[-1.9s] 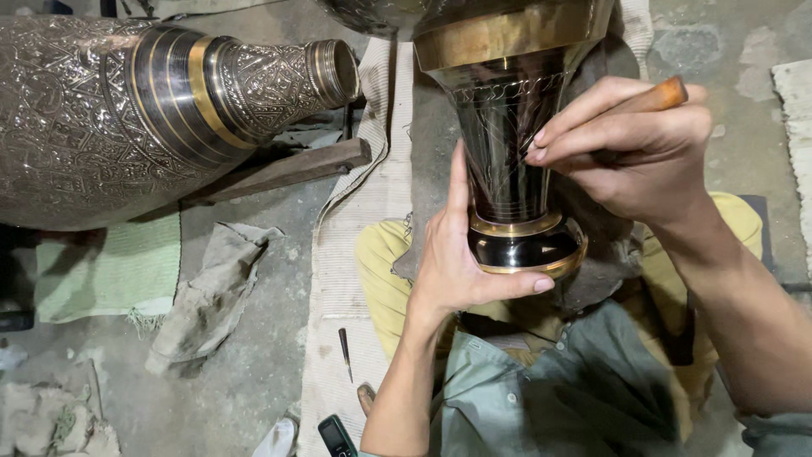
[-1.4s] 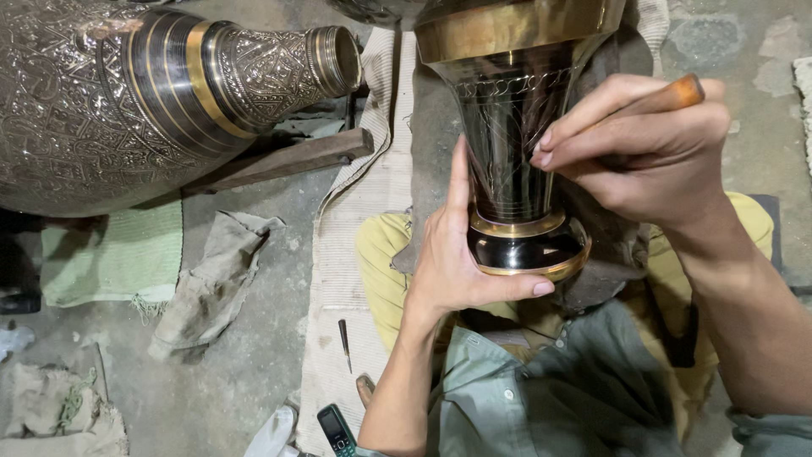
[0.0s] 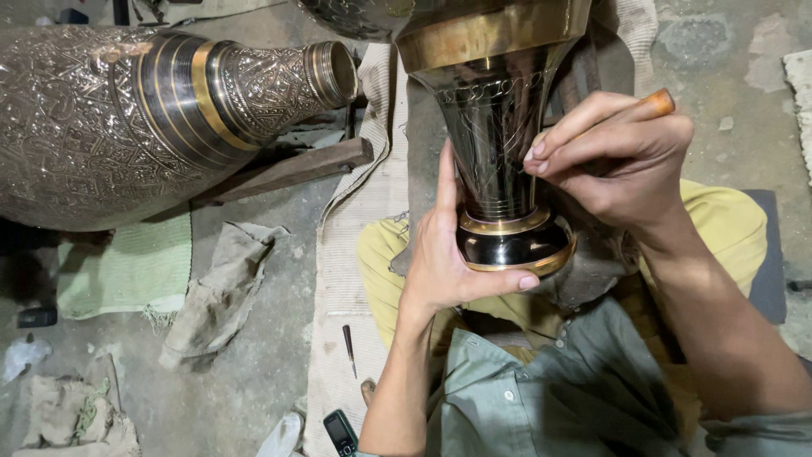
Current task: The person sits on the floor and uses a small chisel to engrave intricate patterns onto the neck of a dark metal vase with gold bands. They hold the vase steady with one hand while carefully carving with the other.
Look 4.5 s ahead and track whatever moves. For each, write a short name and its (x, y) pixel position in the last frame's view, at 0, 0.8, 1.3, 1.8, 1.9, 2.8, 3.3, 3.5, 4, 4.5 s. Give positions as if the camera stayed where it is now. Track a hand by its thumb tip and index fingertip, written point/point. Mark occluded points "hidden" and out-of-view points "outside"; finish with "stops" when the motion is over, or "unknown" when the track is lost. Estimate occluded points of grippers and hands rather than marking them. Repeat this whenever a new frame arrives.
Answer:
small chisel with orange wooden handle: (606, 126) (615, 133) (613, 134) (611, 143) (611, 144) (612, 155) (607, 160) (607, 163) (606, 168) (602, 174)
left hand: (535, 275)/(443, 139) (543, 274)/(451, 136) (542, 269)/(450, 130) (542, 267)/(451, 127) (543, 266)/(452, 125) (546, 287)/(454, 129) (545, 282)/(449, 125) stops
right hand: (532, 155)/(542, 160) (545, 156)/(558, 162) (545, 159)/(563, 168) (548, 164)/(568, 175) (548, 168)/(567, 177) (540, 157)/(551, 156) (547, 160)/(543, 172) (545, 162)/(544, 183) (544, 164)/(545, 185) (547, 172)/(540, 195)

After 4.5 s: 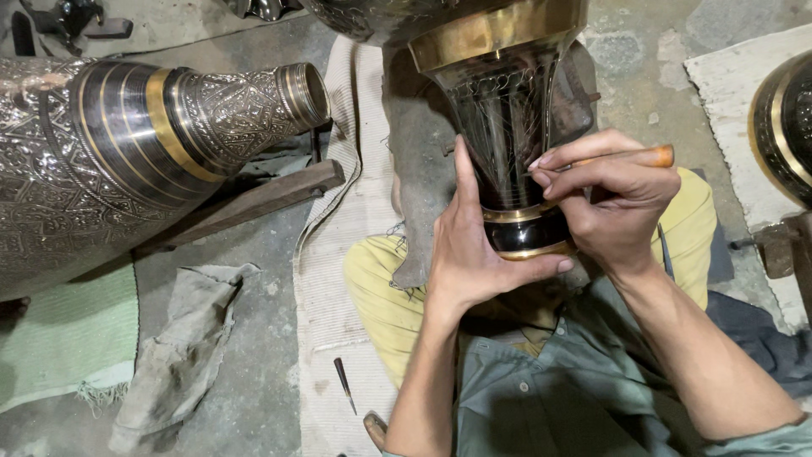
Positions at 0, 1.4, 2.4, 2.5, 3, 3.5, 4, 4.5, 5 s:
dark metal vase with gold bands: (497, 86) (511, 89) (502, 109) (500, 111) (494, 114) (497, 114) (497, 114) (499, 112) (505, 111)
small chisel with orange wooden handle: (601, 161) (607, 129) (602, 133) (603, 132) (595, 128) (597, 127) (595, 129) (597, 127) (605, 131)
left hand: (564, 262)/(449, 133) (501, 116)/(411, 68) (484, 121)/(409, 78) (481, 120)/(407, 79) (475, 121)/(400, 81) (475, 122)/(403, 85) (474, 121)/(403, 84) (476, 121)/(403, 80) (482, 119)/(408, 79)
right hand: (549, 167)/(550, 187) (549, 153)/(553, 155) (557, 155)/(553, 164) (556, 156)/(554, 165) (554, 157)/(554, 166) (555, 162)/(561, 170) (560, 164)/(563, 174) (558, 165)/(562, 170) (559, 161)/(557, 168)

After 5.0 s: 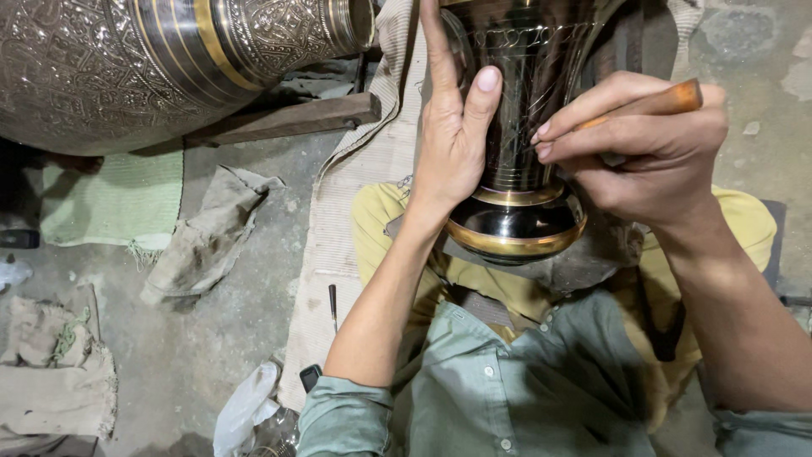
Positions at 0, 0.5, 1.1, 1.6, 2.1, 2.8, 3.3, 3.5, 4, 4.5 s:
dark metal vase with gold bands: (521, 69) (522, 71) (522, 69) (523, 67) (539, 48) (541, 41) stops
small chisel with orange wooden handle: (622, 116) (621, 111) (623, 113) (619, 113) (623, 183) (627, 188) (623, 193) (624, 193) (619, 194) (606, 194)
left hand: (491, 73)/(420, 11) (492, 78)/(423, 17) (493, 74)/(424, 12) (495, 74)/(425, 10) (507, 74)/(434, 2) (509, 70)/outside (510, 66)/outside (507, 65)/outside (509, 75)/(448, 5) (512, 66)/outside
right hand: (561, 141)/(550, 148) (561, 141)/(550, 149) (565, 143)/(555, 150) (570, 151)/(563, 159) (553, 163)/(579, 144) (562, 158)/(568, 160) (563, 169)/(562, 166) (563, 165)/(565, 159) (560, 167)/(557, 165) (547, 174)/(542, 167)

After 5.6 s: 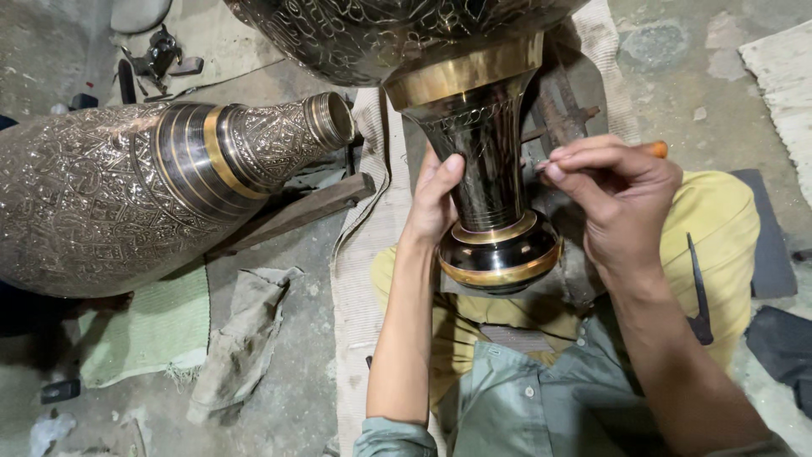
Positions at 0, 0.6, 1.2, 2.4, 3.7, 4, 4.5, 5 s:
dark metal vase with gold bands: (464, 107) (469, 107) (473, 114) (479, 126) (473, 129) (473, 126) (471, 130) (467, 129)
small chisel with orange wooden handle: (601, 156) (606, 155) (582, 122) (536, 119) (538, 112) (541, 110) (546, 107) (549, 107)
left hand: (455, 160)/(460, 115) (469, 173)/(485, 140) (462, 184)/(465, 121) (468, 216)/(448, 134) (466, 217)/(443, 136) (465, 216)/(446, 137) (462, 218)/(449, 136) (459, 220)/(449, 139)
right hand: (553, 169)/(561, 171) (559, 174)/(568, 171) (524, 139)/(517, 131) (500, 130)/(481, 146) (502, 135)/(492, 149) (497, 131)/(491, 149) (497, 137)/(495, 149) (501, 141)/(504, 154)

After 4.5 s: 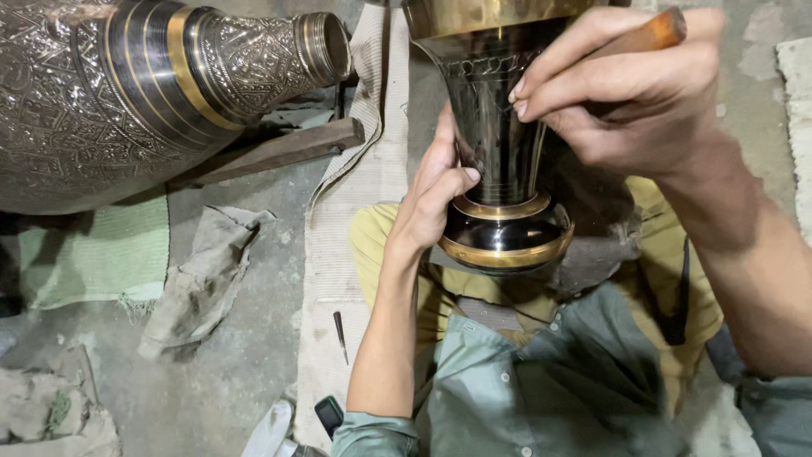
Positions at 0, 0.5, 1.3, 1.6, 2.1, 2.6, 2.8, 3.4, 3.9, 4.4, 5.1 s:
dark metal vase with gold bands: (495, 79) (491, 78) (494, 75) (494, 74) (503, 72) (519, 65) (518, 65) (519, 68) stops
small chisel with orange wooden handle: (601, 58) (605, 60) (614, 56) (617, 56) (639, 76) (644, 134) (644, 138) (641, 142) (635, 146) (624, 155) (625, 156)
left hand: (468, 181)/(467, 83) (464, 183)/(466, 87) (465, 179)/(466, 86) (466, 176)/(466, 85) (473, 178)/(470, 82) (475, 167)/(477, 80) stops
right hand: (532, 89)/(528, 103) (535, 95)/(538, 111) (547, 106)/(551, 115) (555, 106)/(556, 115) (568, 97)/(571, 100) (581, 130)/(599, 120) (577, 131)/(591, 128) (574, 134)/(588, 129) (566, 136)/(579, 143) (561, 143)/(565, 148) (559, 141)/(570, 146)

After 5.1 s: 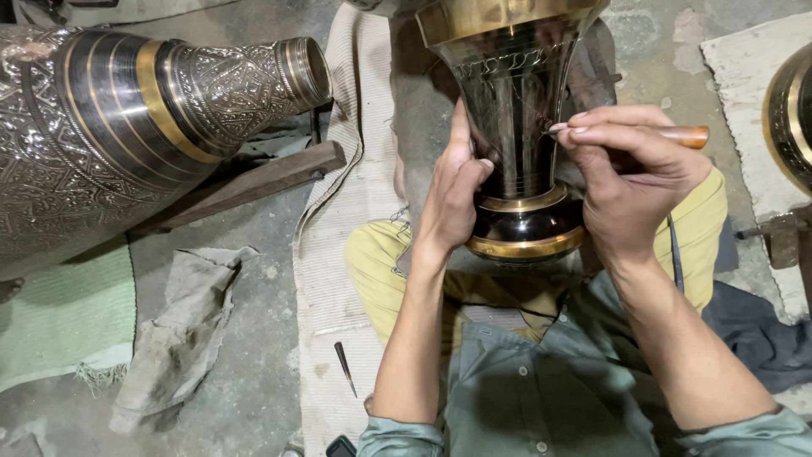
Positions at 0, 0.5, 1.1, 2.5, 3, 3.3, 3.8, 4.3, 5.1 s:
dark metal vase with gold bands: (511, 74) (513, 75) (513, 76) (515, 73) (517, 72) (517, 74) (516, 71) (517, 60) (508, 50)
small chisel with orange wooden handle: (628, 133) (626, 138) (624, 142) (614, 156) (615, 159) (609, 163) (603, 164) (660, 108) (618, 88)
left hand: (484, 167)/(461, 85) (485, 164)/(462, 84) (487, 161)/(462, 84) (489, 155)/(465, 80) (489, 156)/(464, 79) (491, 157)/(464, 79) (487, 156)/(465, 82) (487, 160)/(469, 84) (532, 192)/(470, 74)
right hand: (565, 128)/(578, 130) (562, 131)/(571, 136) (566, 134)/(567, 136) (559, 161)/(551, 156) (560, 160)/(551, 160) (551, 162)/(545, 165) (550, 168)/(537, 170) (594, 112)/(604, 114) (554, 106)/(562, 106)

